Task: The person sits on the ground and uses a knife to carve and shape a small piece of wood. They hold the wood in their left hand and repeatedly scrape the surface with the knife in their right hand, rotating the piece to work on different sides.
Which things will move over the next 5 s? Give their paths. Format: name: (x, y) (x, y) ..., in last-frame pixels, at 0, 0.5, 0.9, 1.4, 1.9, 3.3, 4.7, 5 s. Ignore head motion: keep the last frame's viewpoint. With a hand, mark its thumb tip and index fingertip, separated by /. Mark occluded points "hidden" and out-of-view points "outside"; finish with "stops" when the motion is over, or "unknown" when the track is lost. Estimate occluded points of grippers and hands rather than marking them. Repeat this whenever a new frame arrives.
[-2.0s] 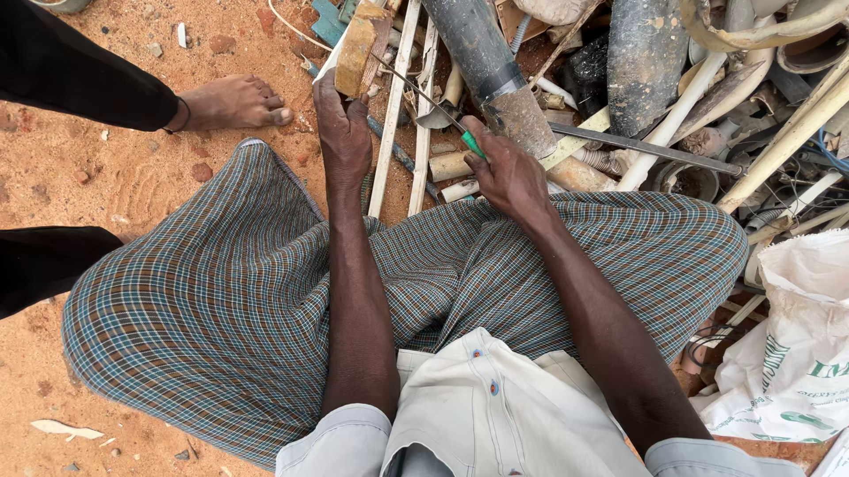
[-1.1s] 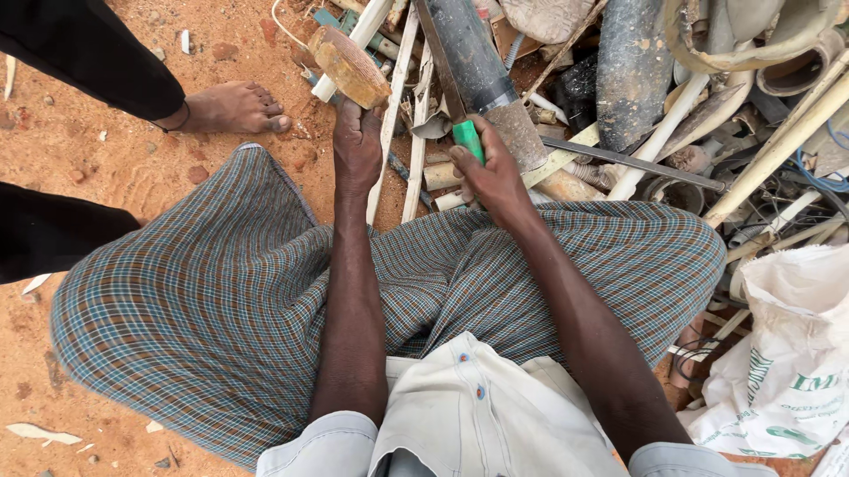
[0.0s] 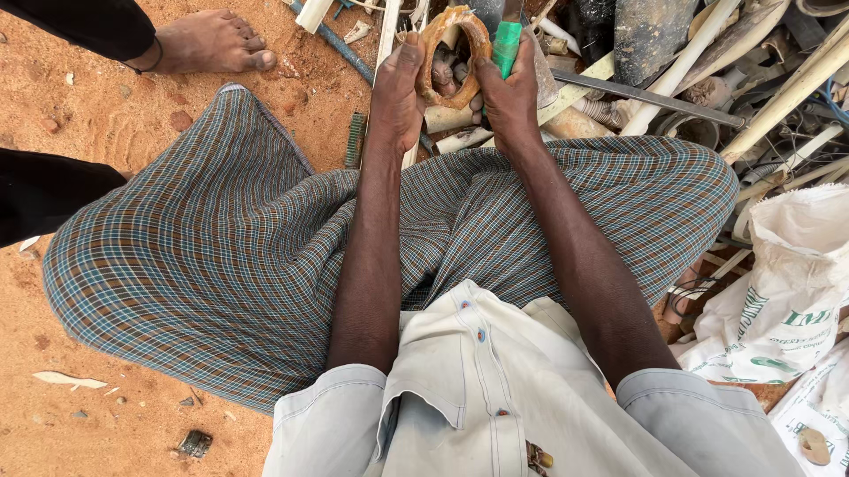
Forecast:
tan ring-shaped piece: (454, 57) (361, 37) (377, 43) (369, 43) (361, 52) (366, 46) (375, 41) (386, 46)
green-handled knife: (509, 27) (476, 106) (475, 67) (464, 87) (450, 125) (442, 111) (450, 106) (455, 102)
left hand: (408, 43)/(437, 52) (314, 12)/(336, 17) (339, 8)/(365, 36) outside/(364, 34) (341, 9)/(357, 40) (344, 20)/(365, 54) (361, 16)/(377, 36) (368, 18)/(384, 45)
right hand: (481, 62)/(514, 28) (484, 141)/(484, 95) (494, 101)/(483, 69) (485, 116)/(475, 89) (468, 138)/(452, 104) (466, 139)/(451, 113) (472, 135)/(457, 100) (476, 129)/(463, 95)

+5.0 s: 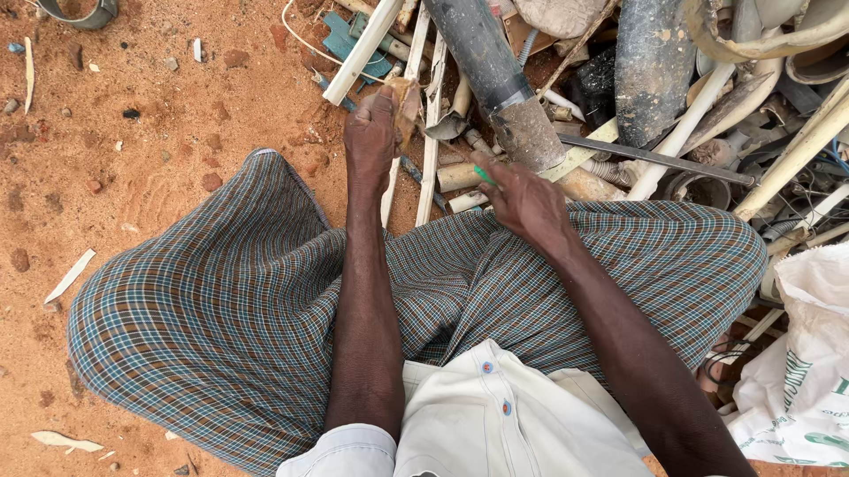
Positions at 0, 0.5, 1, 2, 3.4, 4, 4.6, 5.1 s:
tan ring-shaped piece: (403, 111) (394, 111) (383, 109) (407, 120) (379, 113) (400, 131) (396, 123) (395, 105)
green-handled knife: (467, 160) (472, 149) (443, 182) (469, 144) (442, 180) (469, 152) (447, 181) (460, 150)
left hand: (387, 88)/(401, 111) (374, 87)/(393, 108) (370, 90)/(383, 122) (388, 96)/(402, 129) (357, 98)/(374, 121) (381, 107)/(393, 128) (374, 105)/(389, 129) (368, 99)/(383, 123)
right hand: (487, 184)/(475, 154) (495, 171)/(482, 145) (464, 211)/(453, 178) (493, 163)/(476, 141) (470, 208)/(456, 178) (490, 178)/(477, 146) (469, 209)/(458, 178) (483, 175)/(470, 143)

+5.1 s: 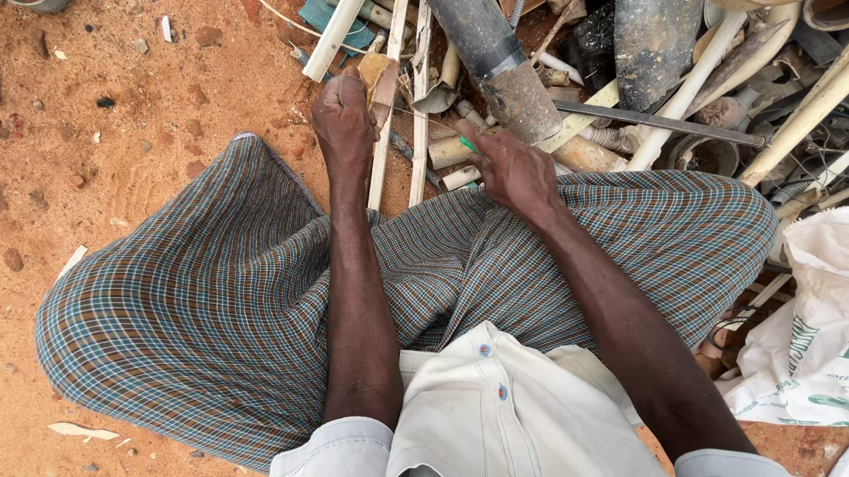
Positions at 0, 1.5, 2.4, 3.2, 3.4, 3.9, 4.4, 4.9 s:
tan ring-shaped piece: (379, 87) (380, 88) (387, 100) (385, 100) (398, 112) (379, 99) (396, 107) (380, 100)
green-handled knife: (452, 133) (460, 135) (465, 125) (454, 133) (462, 128) (425, 180) (463, 129) (434, 165)
left hand: (351, 82)/(368, 107) (353, 83)/(371, 108) (359, 84)/(374, 112) (360, 95)/(376, 116) (370, 91)/(380, 119) (347, 93)/(361, 119) (376, 91)/(386, 100) (357, 93)/(376, 109)
right hand: (477, 157)/(462, 124) (480, 164)/(471, 136) (485, 152)/(475, 123) (474, 159)/(464, 132) (484, 153)/(475, 129) (446, 204)/(434, 171) (484, 156)/(478, 123) (457, 188)/(446, 156)

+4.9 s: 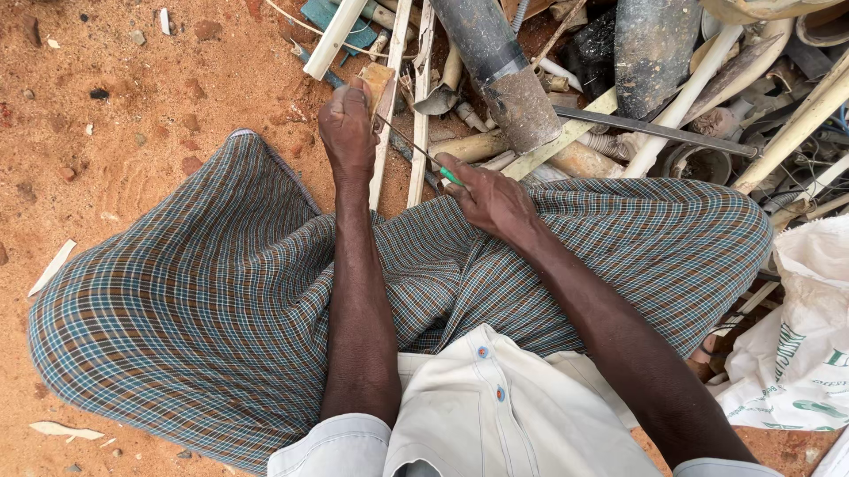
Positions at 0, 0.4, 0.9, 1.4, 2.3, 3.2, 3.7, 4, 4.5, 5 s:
tan ring-shaped piece: (378, 93) (367, 86) (358, 85) (361, 89) (368, 77) (367, 87) (345, 91) (341, 84) (367, 92) (362, 86)
green-handled knife: (431, 160) (440, 160) (452, 124) (440, 156) (441, 169) (436, 174) (448, 144) (458, 141) (457, 110) (436, 162)
left hand: (355, 85)/(373, 101) (343, 85)/(361, 108) (331, 82)/(351, 102) (343, 88)/(359, 115) (342, 71)/(362, 96) (347, 78)/(364, 105) (298, 87)/(322, 70) (299, 80)/(321, 75) (335, 72)/(352, 96) (339, 76)/(355, 108)
right hand: (454, 183)/(444, 151) (461, 187)/(448, 153) (480, 155)/(471, 127) (461, 187)/(450, 161) (473, 191)/(456, 160) (461, 198)/(447, 163) (469, 167)/(459, 132) (480, 173)/(476, 145) (481, 140)/(472, 109) (461, 191)/(448, 160)

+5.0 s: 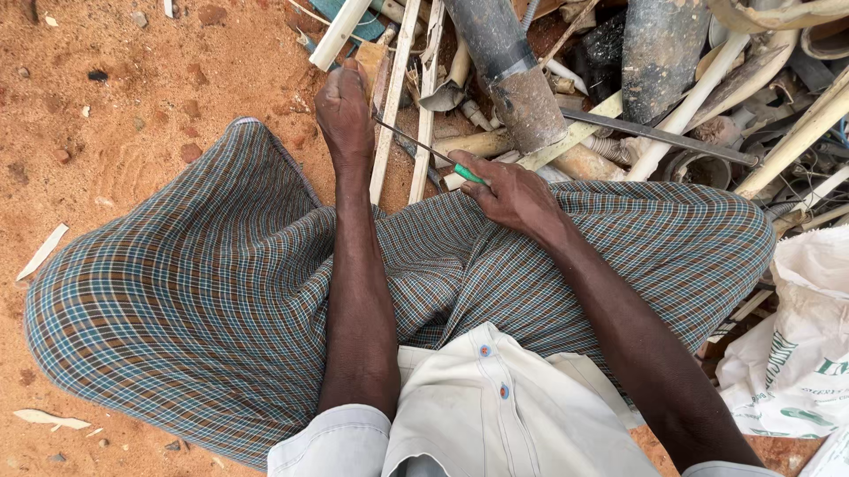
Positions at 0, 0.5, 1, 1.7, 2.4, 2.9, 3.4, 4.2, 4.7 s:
tan ring-shaped piece: (371, 77) (391, 95) (370, 91) (386, 103) (397, 79) (389, 82) (382, 78) (378, 72) outside
green-handled knife: (443, 158) (476, 109) (435, 170) (449, 147) (473, 108) (461, 119) (461, 145) (463, 153) (465, 194)
left hand: (348, 66)/(363, 100) (364, 68)/(378, 97) (350, 69)/(368, 98) (362, 73)/(381, 101) (366, 80)/(386, 92) (374, 66)/(387, 88) (366, 71)/(378, 91) (360, 72)/(377, 92) outside
right hand: (466, 188)/(455, 156) (502, 137)/(488, 102) (462, 196)/(448, 164) (473, 174)/(463, 143) (488, 146)/(484, 111) (483, 156)/(475, 121) (483, 175)/(473, 141) (489, 181)/(481, 160) (481, 215)/(472, 186)

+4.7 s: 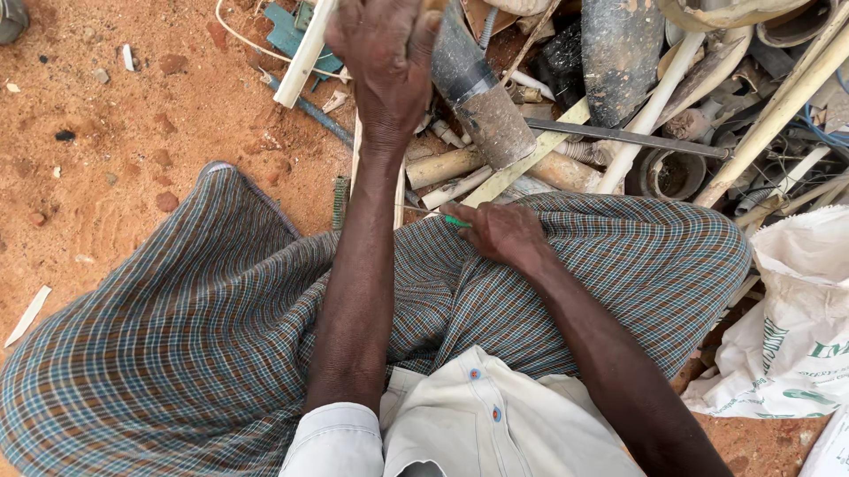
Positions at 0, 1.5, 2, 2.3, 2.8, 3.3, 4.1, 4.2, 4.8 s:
tan ring-shaped piece: (427, 5) (320, 130) (314, 137) (322, 141) (339, 143) (323, 143) (316, 129) (320, 131) (336, 138)
green-handled knife: (440, 215) (455, 145) (426, 172) (420, 167) (431, 163) (426, 177) (399, 197) (398, 204) (403, 203)
left hand: (435, 29)/(425, 9) (280, 140)/(295, 116) (270, 144)/(286, 110) (277, 144)/(300, 112) (300, 138)/(303, 106) (274, 150)/(278, 116) (289, 149)/(303, 118) (267, 150)/(293, 124) (285, 146)/(320, 130)
right hand: (458, 234)/(448, 205) (476, 183)/(476, 148) (453, 202)/(441, 167) (450, 194)/(433, 162) (457, 195)/(439, 161) (456, 206)/(438, 171) (430, 225)/(421, 187) (429, 229)/(418, 192) (428, 232)/(416, 198)

